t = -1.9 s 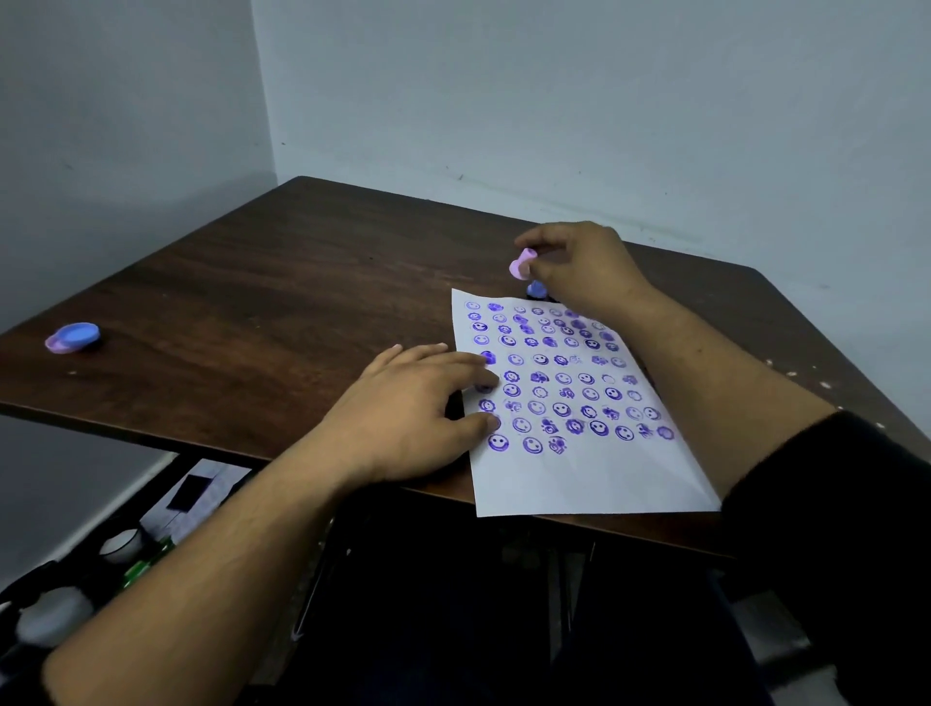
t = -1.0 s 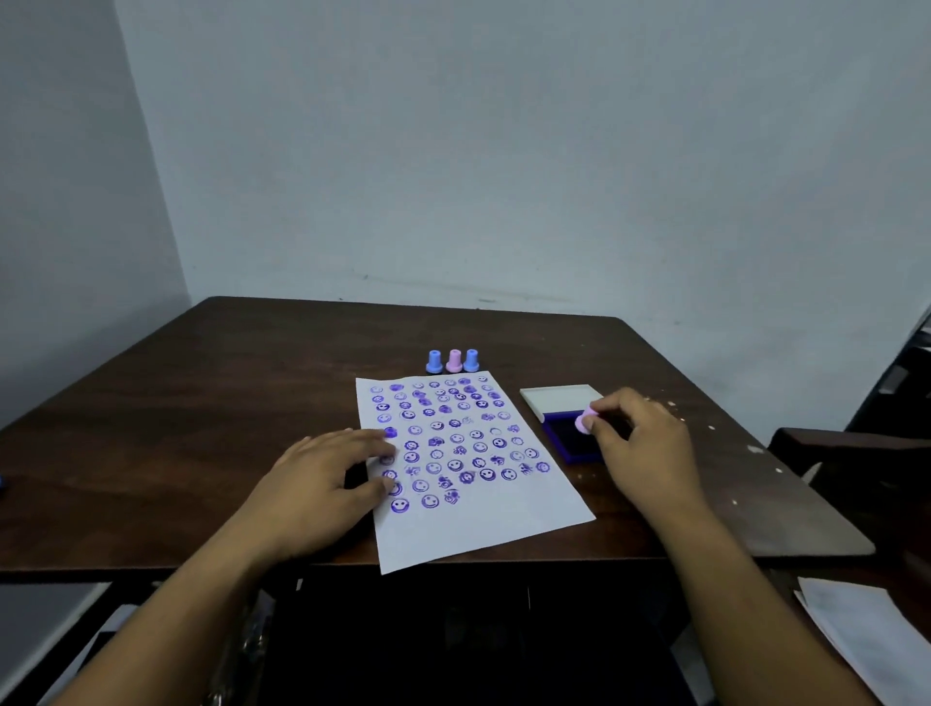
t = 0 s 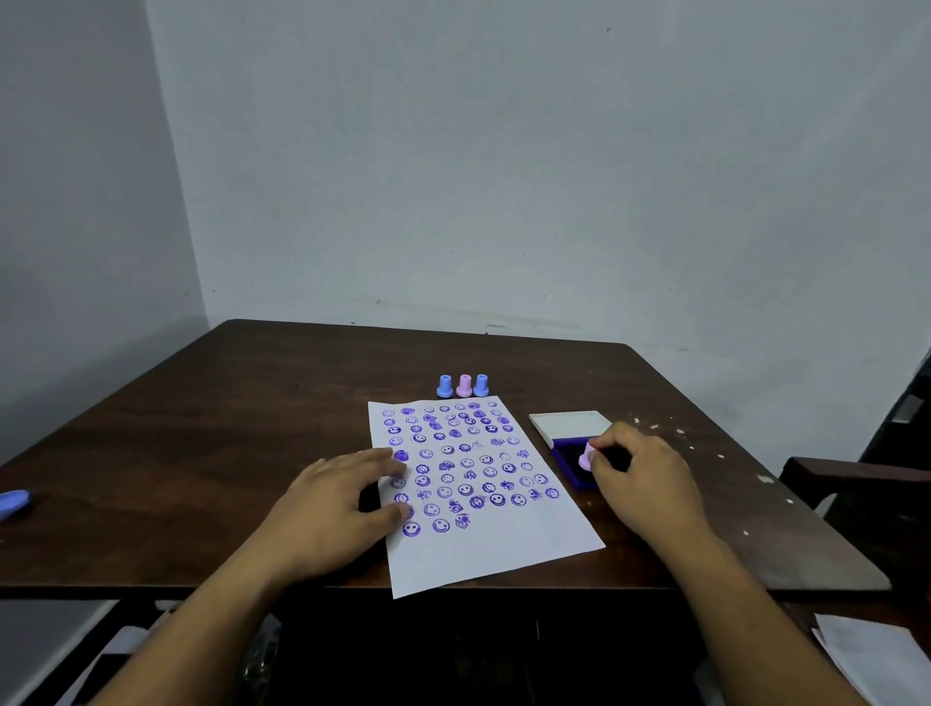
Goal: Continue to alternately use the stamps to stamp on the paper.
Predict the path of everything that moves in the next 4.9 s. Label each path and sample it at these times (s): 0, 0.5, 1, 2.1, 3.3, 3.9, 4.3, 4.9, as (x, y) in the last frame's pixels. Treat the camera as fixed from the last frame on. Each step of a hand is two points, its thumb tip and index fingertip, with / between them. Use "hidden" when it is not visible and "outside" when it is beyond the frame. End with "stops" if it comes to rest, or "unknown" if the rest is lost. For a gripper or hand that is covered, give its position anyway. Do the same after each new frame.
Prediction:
pink stamp: (588, 457) (589, 457) (483, 489) (482, 516) (476, 514) (455, 410) (429, 378) (415, 374)
right hand: (586, 451)/(593, 451) (588, 449)/(595, 449) (487, 485)/(493, 474) (512, 508)/(482, 509) (493, 504)/(481, 501) (468, 405)/(472, 403) (434, 374)/(429, 364) (422, 369)/(418, 353)

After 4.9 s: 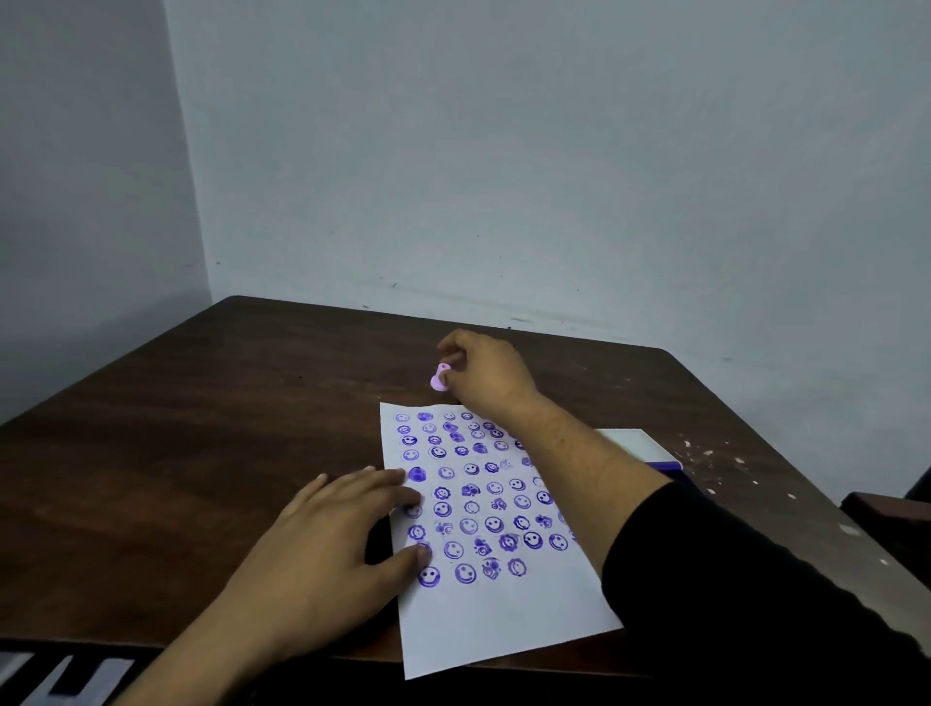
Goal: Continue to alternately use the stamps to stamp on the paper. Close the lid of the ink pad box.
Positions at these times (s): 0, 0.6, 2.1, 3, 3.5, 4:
pink stamp: (441, 378) (449, 389) (462, 393) stops
purple ink pad box with white lid: (650, 457) (650, 457) (633, 484) (632, 487) (635, 486) (651, 475)
left hand: (427, 548)/(427, 482) (427, 551)/(429, 487) (433, 552)/(433, 498) stops
right hand: (446, 370)/(441, 351) (453, 381)/(450, 356) (678, 457)/(663, 450) (674, 460)/(653, 467) (656, 444)/(656, 450) (687, 442)/(684, 411)

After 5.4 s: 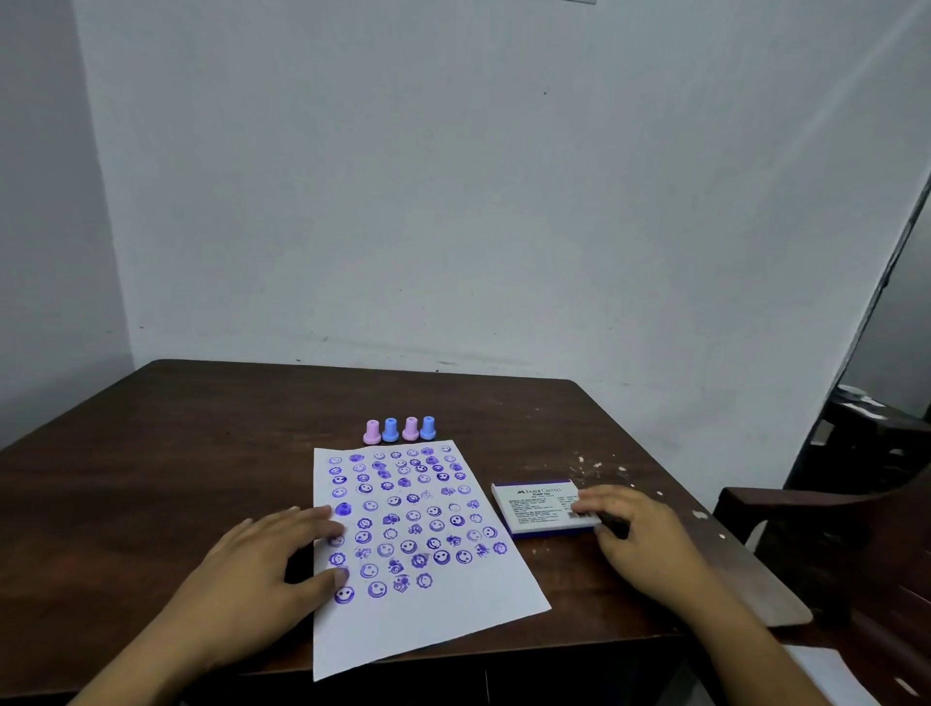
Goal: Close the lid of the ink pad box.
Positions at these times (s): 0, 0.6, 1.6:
purple ink pad box with white lid: (544, 508) (546, 507) (441, 505)
left hand: (342, 569)/(347, 526) (335, 551)/(347, 508) (347, 559)/(354, 512)
right hand: (607, 533)/(574, 513) (573, 539)/(574, 509) (466, 542)/(458, 462)

